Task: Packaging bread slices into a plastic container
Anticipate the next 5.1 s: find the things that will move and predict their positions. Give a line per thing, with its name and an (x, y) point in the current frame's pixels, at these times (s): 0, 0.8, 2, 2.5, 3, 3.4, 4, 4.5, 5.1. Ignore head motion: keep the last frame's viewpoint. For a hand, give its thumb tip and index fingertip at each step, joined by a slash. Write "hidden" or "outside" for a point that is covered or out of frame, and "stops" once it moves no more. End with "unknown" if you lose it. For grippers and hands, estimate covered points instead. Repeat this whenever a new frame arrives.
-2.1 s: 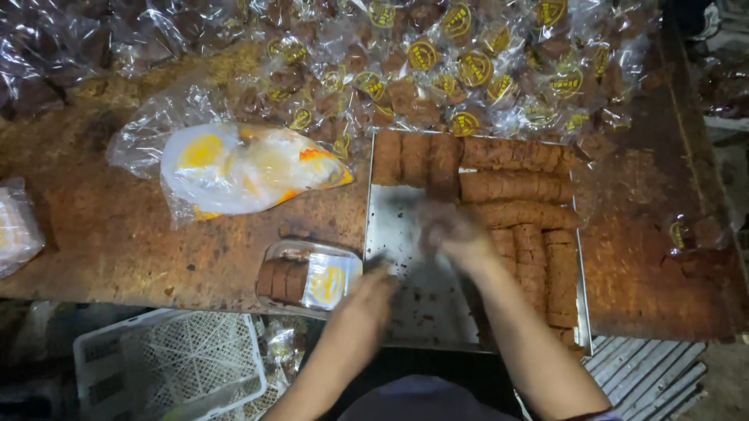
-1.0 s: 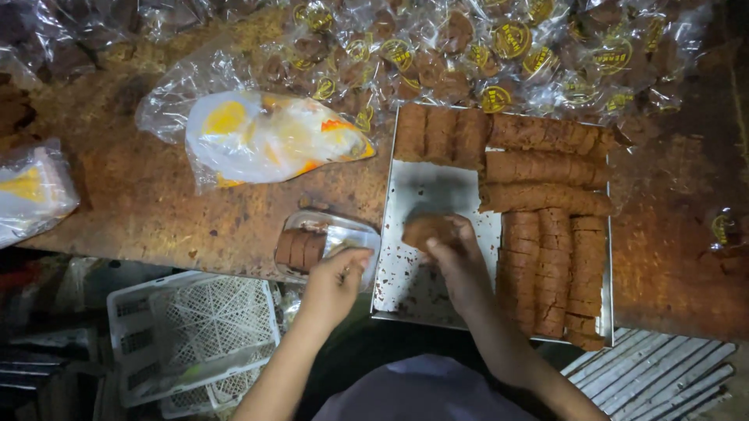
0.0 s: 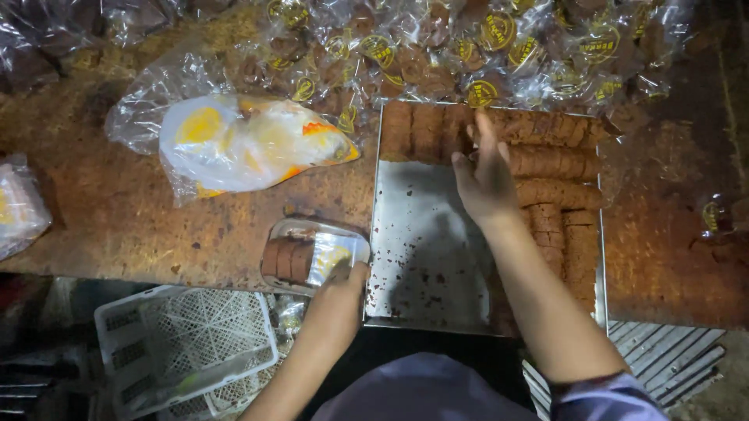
brown bread slice: hidden (415, 174) (395, 231) (398, 278) (390, 252) (390, 272) (402, 288) (400, 293) (370, 295)
clear wrapper with yellow logo: hidden hidden hidden hidden (336, 266) (331, 266) (383, 340) (381, 343) (362, 325)
clear wrapper with yellow logo: (335, 258) (362, 220) hidden hidden hidden hidden hidden hidden hidden
left hand: (353, 292)/(364, 279) (370, 276)/(382, 238) (348, 281)/(373, 261) (363, 278)/(380, 239) (315, 267)/(320, 263) (341, 279)/(342, 285) (394, 316)/(388, 270) (397, 323)/(382, 269) (364, 276)/(366, 264)
right hand: (456, 154)/(478, 116) (384, 272)/(378, 242) (404, 248)/(414, 230) (389, 287)/(381, 258) (399, 262)/(404, 237) (382, 284)/(383, 266) (411, 287)/(409, 276) (407, 288)/(406, 280) (391, 322)/(383, 288)

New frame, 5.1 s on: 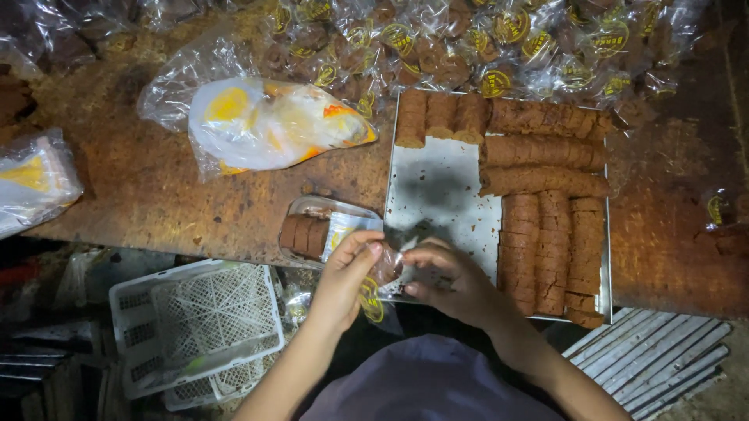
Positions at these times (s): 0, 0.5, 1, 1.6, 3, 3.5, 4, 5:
brown bread slice: (385, 264) (397, 282) (448, 149) hidden hidden hidden hidden hidden
clear wrapper with yellow logo: (377, 292) (383, 296) (458, 134) hidden hidden hidden hidden hidden
brown bread slice: hidden hidden hidden hidden (428, 182) (447, 216) hidden hidden
brown bread slice: hidden hidden hidden hidden (403, 240) (403, 240) (402, 237) (530, 178)
left hand: (379, 250)/(380, 239) (392, 258)/(406, 258) (378, 235)/(368, 243) (365, 260)/(372, 255) (387, 251)/(385, 231) (360, 259)/(363, 257) (352, 256)/(367, 223) (377, 257)/(372, 242)
right hand: (405, 288)/(398, 257) (406, 260)/(414, 268) (477, 119)/(476, 129) (402, 125)/(406, 119) (477, 199)/(488, 178) (451, 199)/(445, 206) (408, 247)/(409, 228) (501, 191)/(536, 160)

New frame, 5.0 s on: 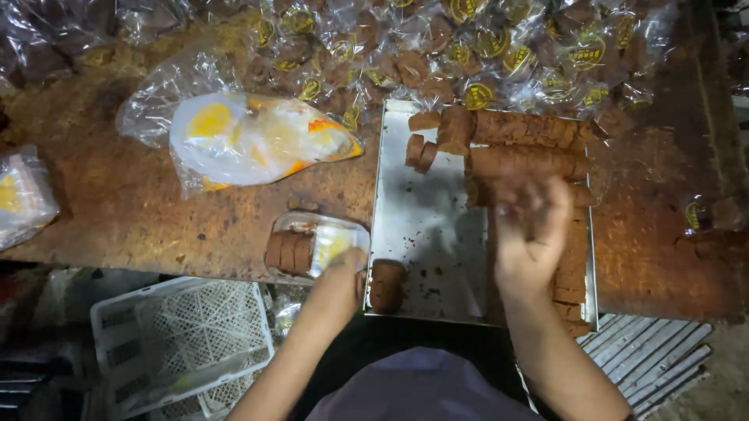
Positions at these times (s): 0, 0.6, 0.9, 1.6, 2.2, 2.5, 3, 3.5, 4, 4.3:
brown bread slice: (387, 272) (432, 220) (406, 240) (397, 251) (396, 265) (404, 263) (412, 254) (399, 252) (386, 262) (484, 174)
clear wrapper with yellow logo: hidden (334, 250) (344, 252) (386, 252) (376, 248) (399, 242) (408, 239) (396, 244) (392, 260) (484, 174)
left hand: (367, 273)/(361, 259) (364, 275)/(357, 261) (356, 262)/(366, 254) (413, 294)/(430, 271) (393, 259)/(371, 222) (420, 287)/(405, 242) (415, 285)/(391, 227) (397, 272)/(378, 236) (406, 281)/(382, 233) (369, 263)/(356, 265)
right hand: (487, 209)/(520, 179) (431, 226)/(437, 199) (407, 252)/(429, 228) (415, 254)/(417, 245) (412, 285)/(423, 255) (429, 290)/(430, 264) (424, 275)/(417, 279) (405, 283)/(406, 290) (435, 264)/(425, 267) (503, 203)/(501, 194)

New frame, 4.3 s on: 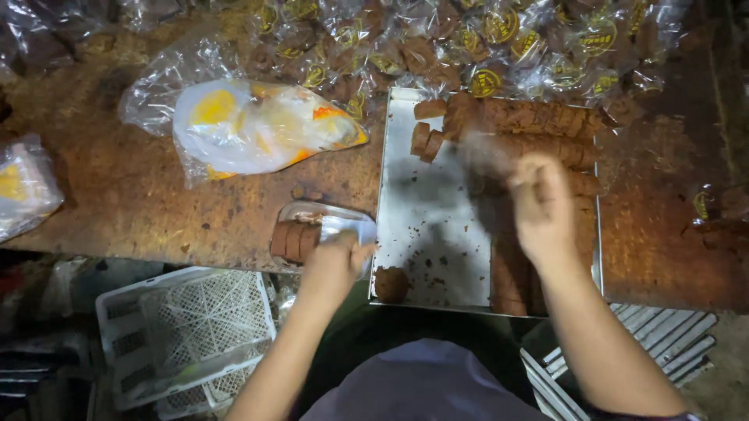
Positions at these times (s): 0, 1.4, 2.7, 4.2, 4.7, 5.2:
brown bread slice: (391, 283) (423, 213) hidden hidden hidden hidden
brown bread slice: hidden hidden hidden (419, 281) (398, 275) (405, 232)
left hand: (372, 250)/(358, 252) (386, 263)/(397, 242) (410, 284)/(425, 265) (382, 263)/(387, 254) (360, 259)/(366, 251) (387, 247)/(401, 216)
right hand: (507, 187)/(506, 178) (424, 192)/(415, 183) (435, 236)/(420, 223) (491, 237)/(484, 211) (391, 286)/(393, 266) (399, 254)/(404, 211)

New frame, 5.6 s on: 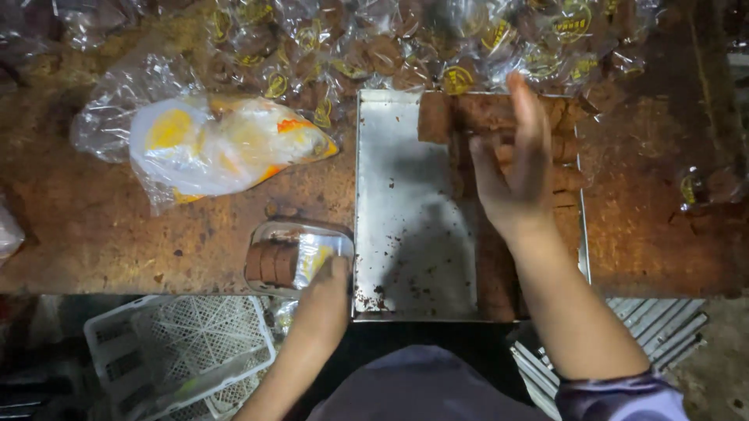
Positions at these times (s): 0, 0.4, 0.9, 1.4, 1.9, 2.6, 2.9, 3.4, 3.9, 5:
brown bread slice: hidden (425, 121) (439, 226) (404, 280) (528, 223) hidden hidden hidden hidden hidden
brown bread slice: hidden hidden (399, 260) (399, 260) (399, 260) (367, 271) (384, 260) hidden hidden hidden
brown bread slice: hidden hidden (398, 304) (398, 304) (398, 304) (398, 304) (398, 304) (398, 304) (379, 278) hidden
row of brown bread slices: hidden hidden hidden hidden hidden (497, 229) (497, 229) (497, 229) (497, 229) (470, 222)
clear wrapper with yellow logo: hidden (320, 260) (321, 265) (387, 253) (528, 220) hidden hidden hidden hidden hidden
left hand: (334, 288)/(346, 275) (342, 293)/(351, 286) (344, 293)/(356, 263) (380, 309)/(395, 275) (345, 290)/(349, 283) (360, 285)/(372, 250) (385, 294)/(402, 263) (348, 295)/(342, 291) (340, 290)/(358, 275) (339, 287)/(344, 277)
right hand: (480, 135)/(516, 82) (429, 151)/(425, 110) (434, 236)/(432, 210) (385, 299)/(385, 252) (508, 228)/(519, 200) (378, 288)/(379, 278) (390, 275)/(399, 246) (454, 271)/(443, 247) (383, 291)/(390, 257) (449, 233)/(475, 198)

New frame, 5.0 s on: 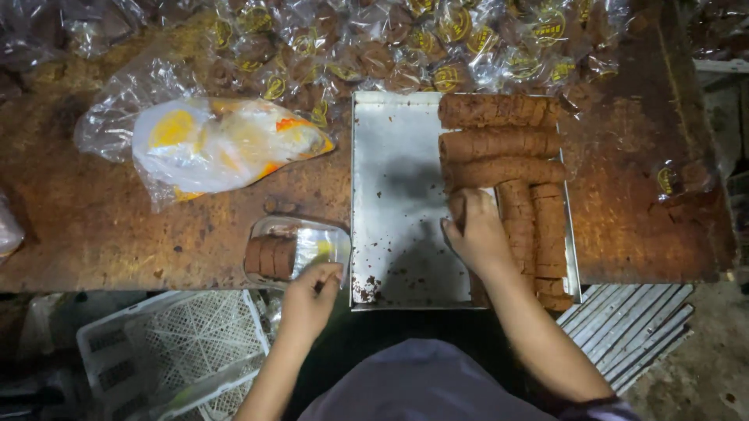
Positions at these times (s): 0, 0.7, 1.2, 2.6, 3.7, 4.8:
row of brown bread slices: (461, 213) (457, 244) stops
brown bread slice: hidden (363, 249) (397, 258) hidden hidden hidden
clear wrapper with yellow logo: hidden hidden hidden hidden (313, 261) (345, 220)
left hand: (336, 276)/(341, 267) (357, 263)/(366, 227) (384, 280)/(401, 269) (343, 271)/(347, 255) (393, 285)/(407, 260) (379, 277)/(395, 237)
right hand: (441, 224)/(465, 189) (368, 265)/(358, 248) (402, 252)/(398, 226) (461, 214)/(476, 173) (435, 247)/(419, 231) (385, 270)/(385, 244)

